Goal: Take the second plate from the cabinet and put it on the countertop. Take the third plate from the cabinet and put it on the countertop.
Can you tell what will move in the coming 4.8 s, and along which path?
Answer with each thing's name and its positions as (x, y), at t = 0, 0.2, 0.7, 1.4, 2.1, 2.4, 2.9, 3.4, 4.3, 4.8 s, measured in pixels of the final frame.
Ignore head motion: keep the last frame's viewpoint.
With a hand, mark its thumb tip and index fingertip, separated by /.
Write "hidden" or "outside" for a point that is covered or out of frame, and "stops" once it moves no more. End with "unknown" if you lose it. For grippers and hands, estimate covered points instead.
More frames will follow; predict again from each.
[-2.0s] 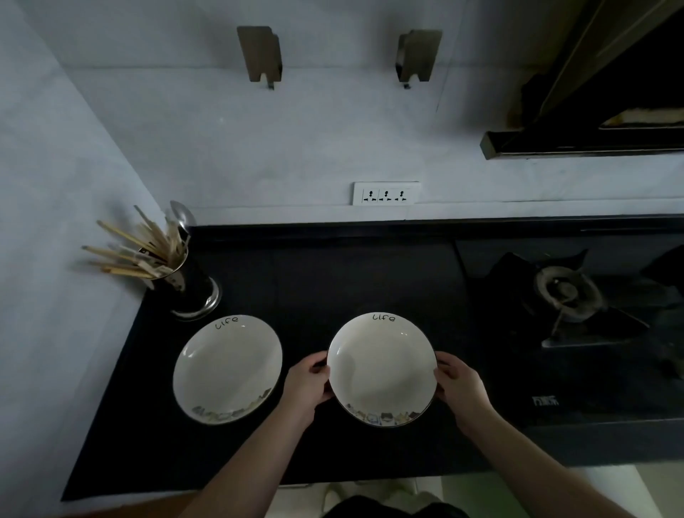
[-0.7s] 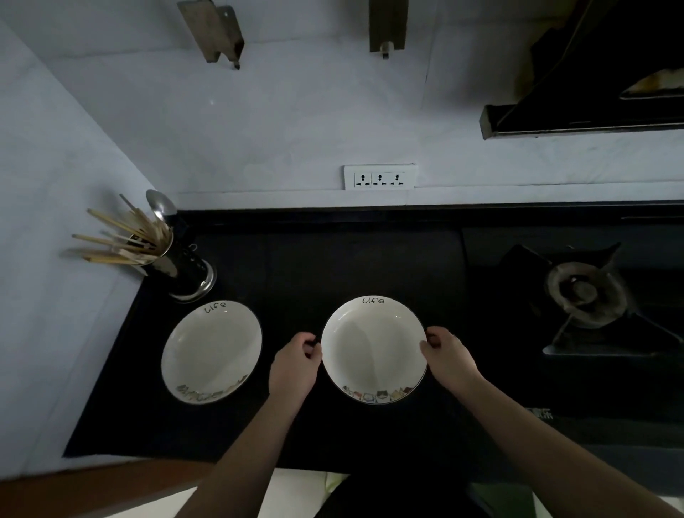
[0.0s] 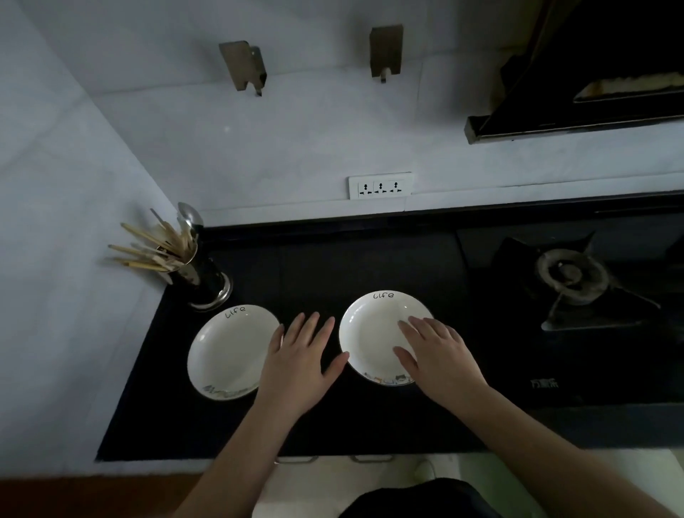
left hand: (343, 351)/(329, 314) (318, 374)/(312, 328) (398, 468)/(413, 395) unknown
right hand: (397, 348)/(403, 322) (373, 371)/(383, 339) outside/(487, 471) unknown

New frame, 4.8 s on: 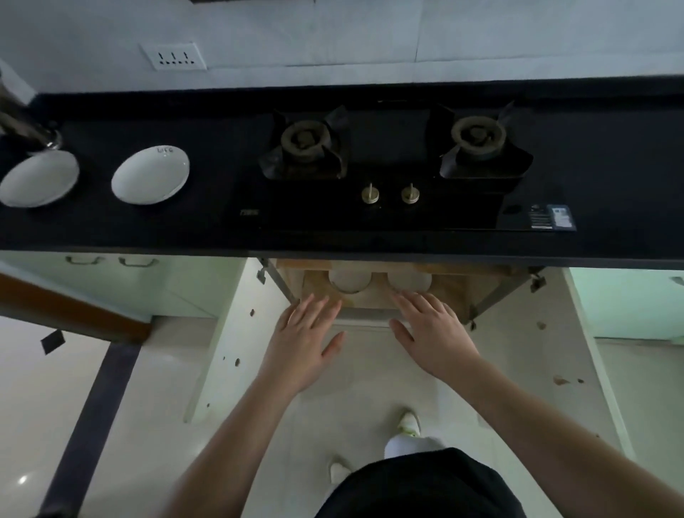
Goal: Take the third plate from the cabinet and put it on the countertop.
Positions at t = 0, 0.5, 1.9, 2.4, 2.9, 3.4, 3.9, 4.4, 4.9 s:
white plate with Life lettering: (351, 279) (351, 279) (351, 279) (351, 279) (350, 289) (351, 288) (349, 296) (344, 315) (335, 351)
left hand: (342, 331)/(337, 298) (316, 329)/(312, 304) (344, 305)/(341, 292) (343, 302)/(340, 289) (348, 307)/(346, 302) (328, 283)/(333, 286) (322, 288)/(334, 291) (312, 309)/(323, 311) (301, 350)/(309, 345)
right hand: (391, 319)/(395, 289) (352, 321)/(356, 297) (365, 299)/(363, 285) (360, 297)/(360, 285) (364, 299)/(366, 296) (368, 286)/(367, 283) (364, 284)/(361, 287) (369, 306)/(364, 308) (372, 347)/(368, 337)

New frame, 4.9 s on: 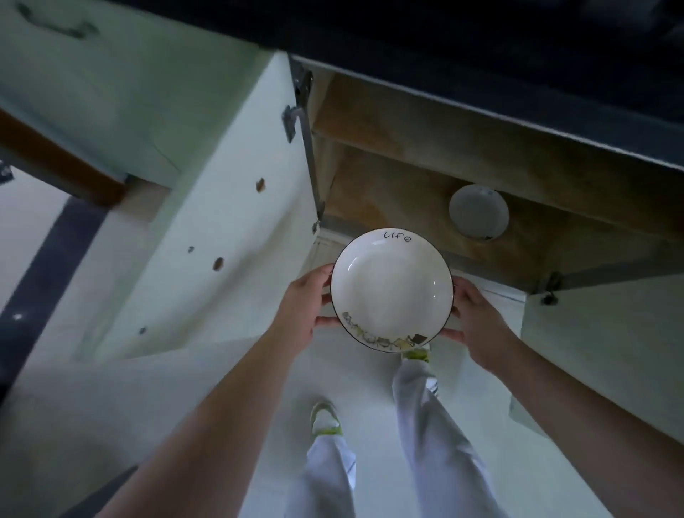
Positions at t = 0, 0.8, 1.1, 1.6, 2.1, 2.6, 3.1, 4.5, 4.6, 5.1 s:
white plate with Life lettering: (391, 289) hidden hidden hidden hidden hidden hidden outside outside outside

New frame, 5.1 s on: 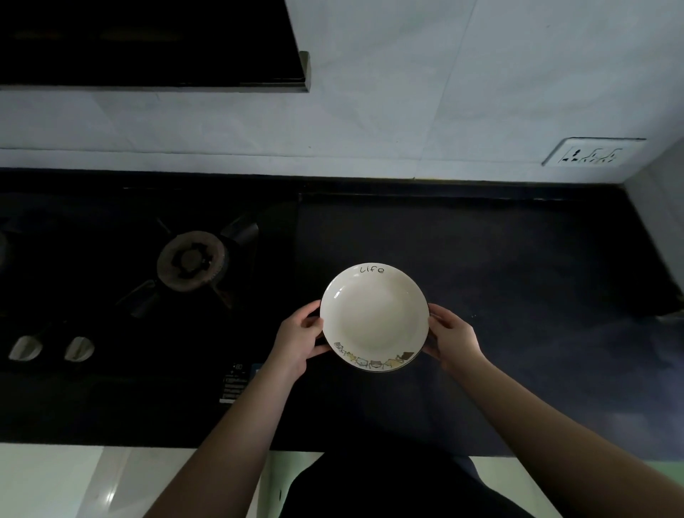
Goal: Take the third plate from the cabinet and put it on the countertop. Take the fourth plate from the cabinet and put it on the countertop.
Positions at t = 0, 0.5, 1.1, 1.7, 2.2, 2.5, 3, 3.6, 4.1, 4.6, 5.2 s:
left hand: (323, 319)/(320, 300) (323, 310)/(320, 292) (322, 317)/(319, 298) (319, 309)/(310, 287) (412, 450)/(405, 405) outside/(396, 515) outside unknown
right hand: (427, 317)/(423, 306) (426, 308)/(421, 297) (428, 307)/(420, 298) (449, 323)/(449, 309) (521, 447)/(515, 404) outside/(515, 478) outside unknown

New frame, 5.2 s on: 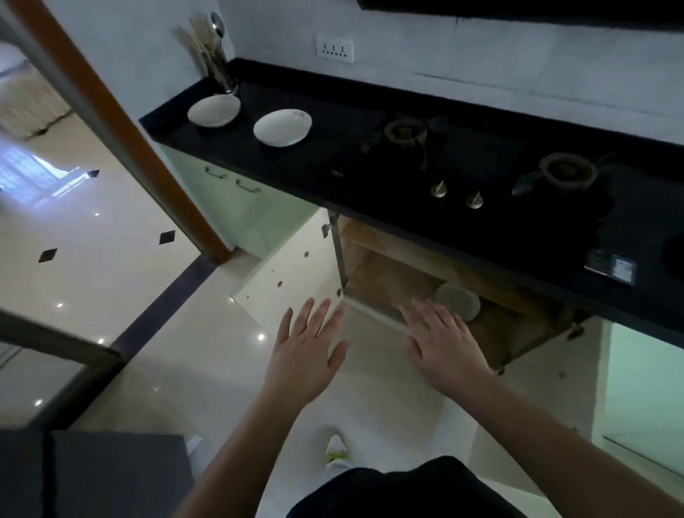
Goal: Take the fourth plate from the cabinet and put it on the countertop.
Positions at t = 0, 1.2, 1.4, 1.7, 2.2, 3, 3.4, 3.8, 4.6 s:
white plate with Life lettering: (457, 301) (457, 301) (457, 301) (457, 301) (457, 301) (457, 301) (452, 307) (452, 307) (436, 311)
left hand: (346, 336)/(340, 303) (430, 303)/(436, 287) (430, 312)/(433, 300) (424, 318)/(425, 309) (427, 323)/(434, 310) (431, 317)/(437, 307) (435, 305)/(438, 300) (430, 294)/(437, 301) (413, 292)/(420, 301)
right hand: (408, 334)/(405, 304) (453, 309)/(460, 295) (457, 322)/(463, 308) (459, 327)/(462, 315) (452, 327)/(455, 315) (452, 328)/(454, 323) (470, 314)/(476, 313) (482, 316)/(478, 312) (461, 313)/(455, 312)

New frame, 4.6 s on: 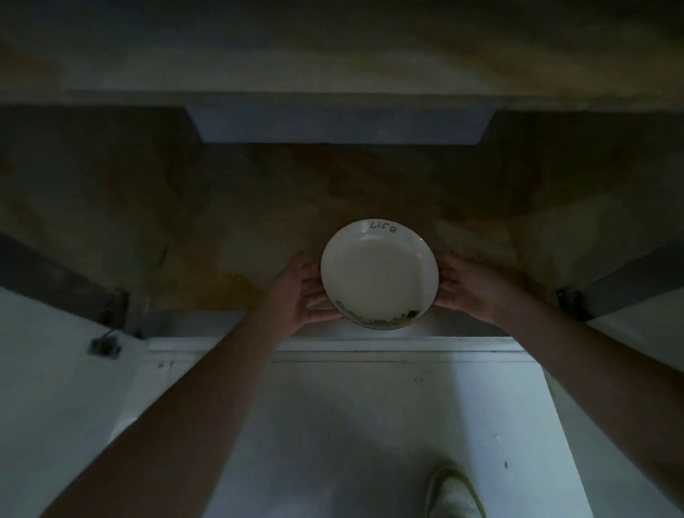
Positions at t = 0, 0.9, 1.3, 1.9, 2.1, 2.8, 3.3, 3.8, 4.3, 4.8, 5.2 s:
right hand: (439, 250)/(420, 256) outside/(352, 430) unknown

